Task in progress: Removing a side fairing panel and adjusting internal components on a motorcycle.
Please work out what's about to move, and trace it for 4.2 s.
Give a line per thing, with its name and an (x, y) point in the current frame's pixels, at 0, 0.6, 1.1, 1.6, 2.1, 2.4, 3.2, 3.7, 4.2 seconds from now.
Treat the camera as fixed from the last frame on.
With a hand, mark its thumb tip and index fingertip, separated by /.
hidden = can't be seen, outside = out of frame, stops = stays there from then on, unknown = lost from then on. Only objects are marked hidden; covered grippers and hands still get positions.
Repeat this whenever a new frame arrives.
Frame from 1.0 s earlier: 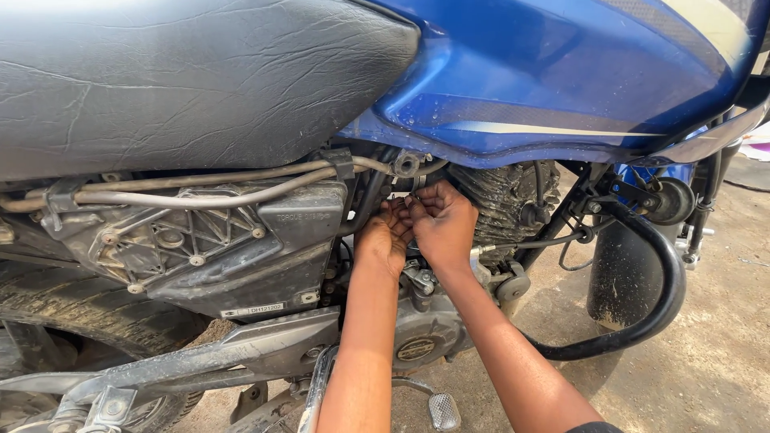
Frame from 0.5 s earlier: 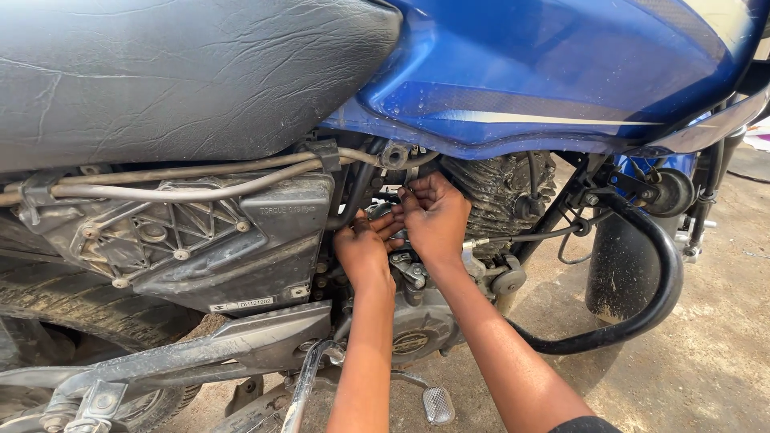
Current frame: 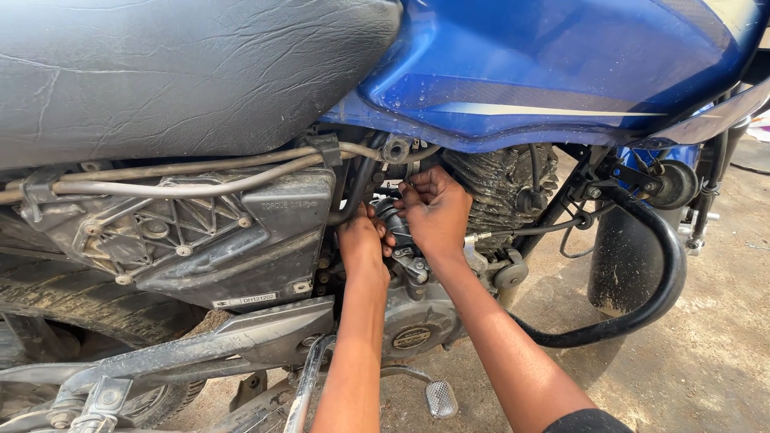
left hand: (358, 202)/(374, 213) (375, 194)/(394, 197) (384, 182)/(395, 186) (386, 183)/(395, 190) (383, 191)/(393, 190) (386, 200)/(399, 192) (385, 197)/(391, 185) (388, 192)/(389, 183) (391, 192)/(390, 184)

